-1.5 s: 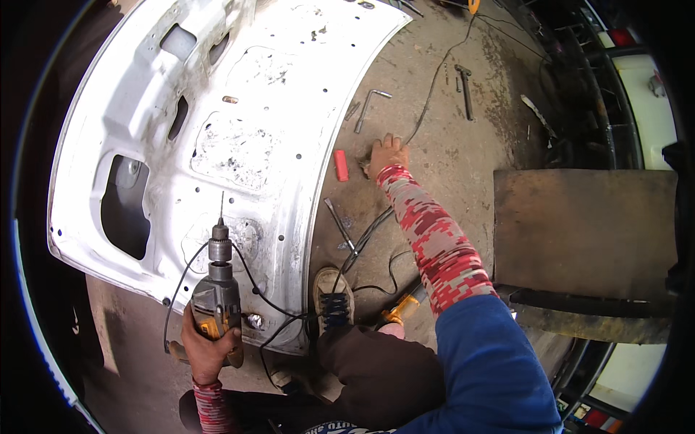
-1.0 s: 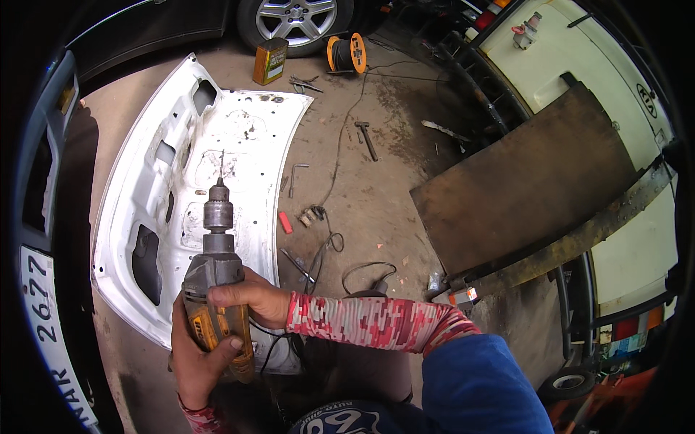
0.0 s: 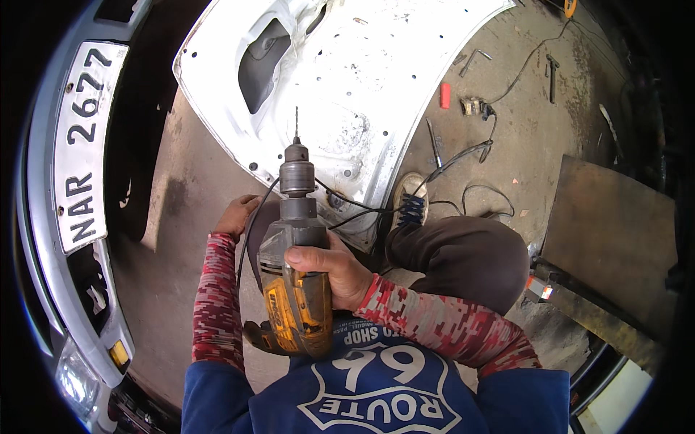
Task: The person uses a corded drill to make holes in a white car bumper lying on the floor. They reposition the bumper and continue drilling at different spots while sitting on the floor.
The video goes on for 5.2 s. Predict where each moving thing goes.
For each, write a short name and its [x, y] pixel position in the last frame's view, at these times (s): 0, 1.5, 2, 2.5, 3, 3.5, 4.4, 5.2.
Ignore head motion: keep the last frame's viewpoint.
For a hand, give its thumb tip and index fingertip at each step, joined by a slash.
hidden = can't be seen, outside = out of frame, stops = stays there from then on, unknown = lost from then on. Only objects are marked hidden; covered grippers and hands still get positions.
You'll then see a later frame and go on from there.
yellow and grey electric drill: [295, 271] [301, 287] [292, 264] [298, 257] [303, 257] [304, 260] [327, 269] [323, 275]
left hand: [257, 195]/[258, 201] [237, 282]/[234, 276] [280, 320]/[277, 279] [291, 314]/[289, 287] [295, 313]/[296, 283] [296, 313]/[293, 283] [310, 334]/[297, 276] [306, 335]/[293, 282]
right hand: [289, 253]/[279, 235] [303, 238]/[292, 249] [311, 214]/[301, 229] [313, 212]/[301, 229] [318, 211]/[300, 234] [321, 213]/[302, 235] [324, 241]/[328, 244] [321, 245]/[329, 248]

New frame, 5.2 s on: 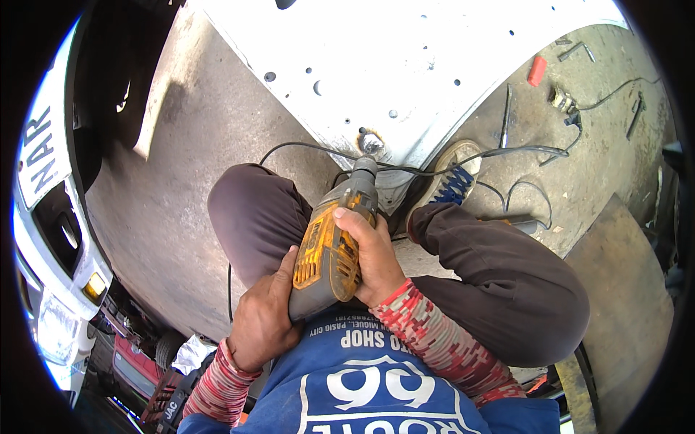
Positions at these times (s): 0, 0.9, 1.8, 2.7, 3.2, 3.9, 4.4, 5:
yellow and grey electric drill: [329, 247] [357, 228] [395, 228] [386, 198] [391, 191] [363, 191] [388, 159] [334, 191]
black drill power cord: [320, 149] [320, 149] [320, 149] [320, 149] [320, 149] [320, 149] [320, 149] [206, 343]
left hand: [292, 314]/[289, 249] [316, 309]/[323, 222] [378, 291]/[392, 228] [391, 288]/[385, 202] [384, 280]/[391, 200] [328, 247]/[342, 178] [347, 220]/[350, 159] [200, 364]/[189, 345]
right hand: [337, 213]/[345, 207] [360, 186]/[349, 193] [418, 184]/[371, 202] [417, 165]/[385, 179] [423, 152]/[386, 167] [374, 138]/[344, 155] [388, 112]/[356, 132] [364, 105]/[299, 141]

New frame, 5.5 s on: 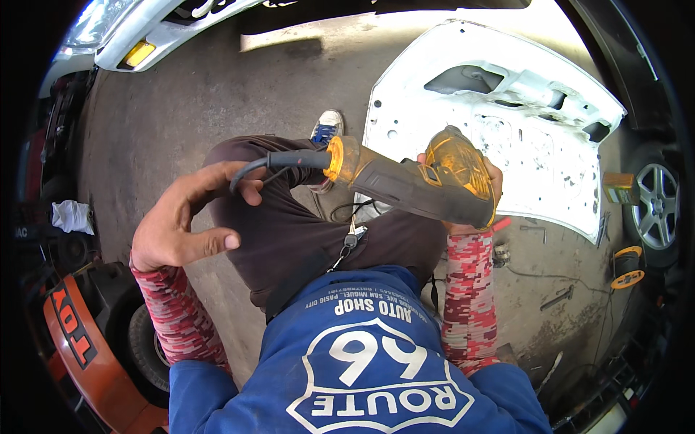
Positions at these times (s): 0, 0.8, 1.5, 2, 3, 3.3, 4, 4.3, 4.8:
yellow and grey electric drill: [443, 184] [464, 235] [450, 246] [449, 234] [405, 195] [381, 203] [384, 212] stops
black drill power cord: [241, 176] [394, 139] [373, 163] [335, 184] [312, 161] stops
left hand: [249, 237]/[260, 174] [427, 177]/[406, 170] [372, 161]/[375, 143] [327, 181]/[324, 176] [373, 234]/[385, 185] [338, 227]/[363, 187] [346, 239]/[359, 197] [344, 238]/[359, 196] [341, 234]/[360, 194]
right hand: [480, 159]/[447, 138] [502, 209]/[464, 194] [487, 220]/[450, 208] [485, 208]/[447, 198] [430, 173]/[419, 171] [401, 180]/[387, 182] [391, 187]/[375, 195] [391, 188]/[377, 196] unknown

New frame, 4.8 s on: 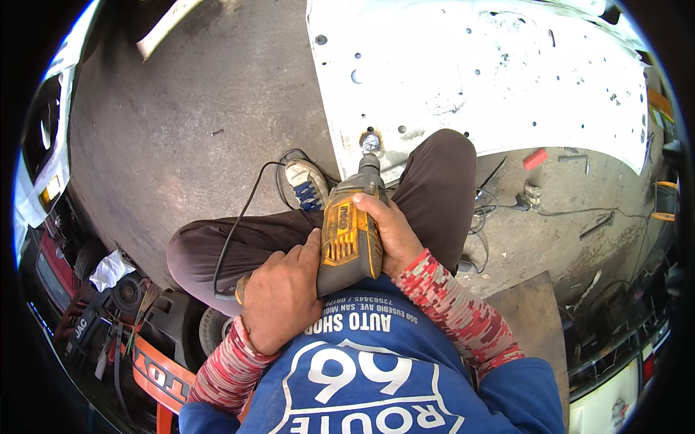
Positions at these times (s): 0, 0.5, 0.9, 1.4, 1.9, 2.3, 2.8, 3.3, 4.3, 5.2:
left hand: [307, 290]/[315, 231] [309, 291]/[313, 230] [316, 292]/[317, 224] [324, 300]/[335, 214] [325, 301]/[335, 215] [321, 298]/[336, 217] [321, 293]/[334, 220] [308, 296]/[329, 223] [302, 271]/[323, 214] [317, 278]/[327, 231]

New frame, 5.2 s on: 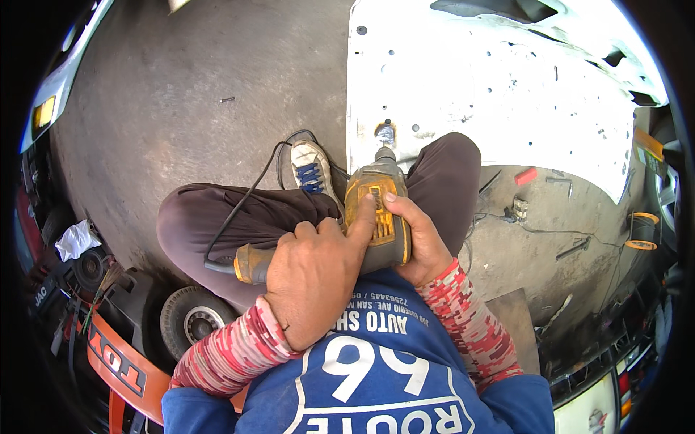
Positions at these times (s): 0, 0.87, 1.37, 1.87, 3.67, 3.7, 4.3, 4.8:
yellow and grey electric drill: [376, 217] [341, 189] [316, 154] [327, 171] [338, 173] [338, 173] [357, 215] [360, 206]
left hand: [340, 251]/[362, 199] [297, 234]/[317, 161] [282, 215]/[286, 139] [291, 218]/[303, 149] [301, 220]/[314, 160] [302, 220]/[315, 159] [309, 253]/[353, 203] [312, 244]/[355, 189]
right hand: [390, 193]/[364, 191] [542, 379]/[554, 355] unknown

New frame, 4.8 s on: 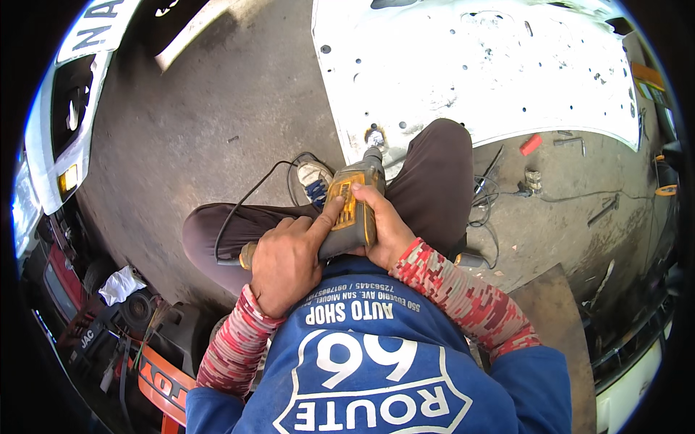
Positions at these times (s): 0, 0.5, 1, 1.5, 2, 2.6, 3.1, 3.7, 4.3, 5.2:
yellow and grey electric drill: [350, 210] [351, 212] [354, 211] [358, 206] [354, 200] [344, 193] [347, 193] [346, 191] stops
left hand: [312, 252]/[337, 197] [313, 252]/[337, 198] [313, 252]/[340, 197] [324, 245]/[346, 192] [315, 249]/[338, 182] [307, 235]/[325, 170] [306, 238]/[327, 172] [306, 235]/[327, 170] [308, 236]/[327, 170] [311, 234]/[327, 167]
right hand: [355, 184]/[335, 194] [355, 185]/[336, 197] [358, 184]/[338, 194] [362, 180]/[345, 187] [358, 170]/[340, 179] [345, 162]/[333, 171] stops

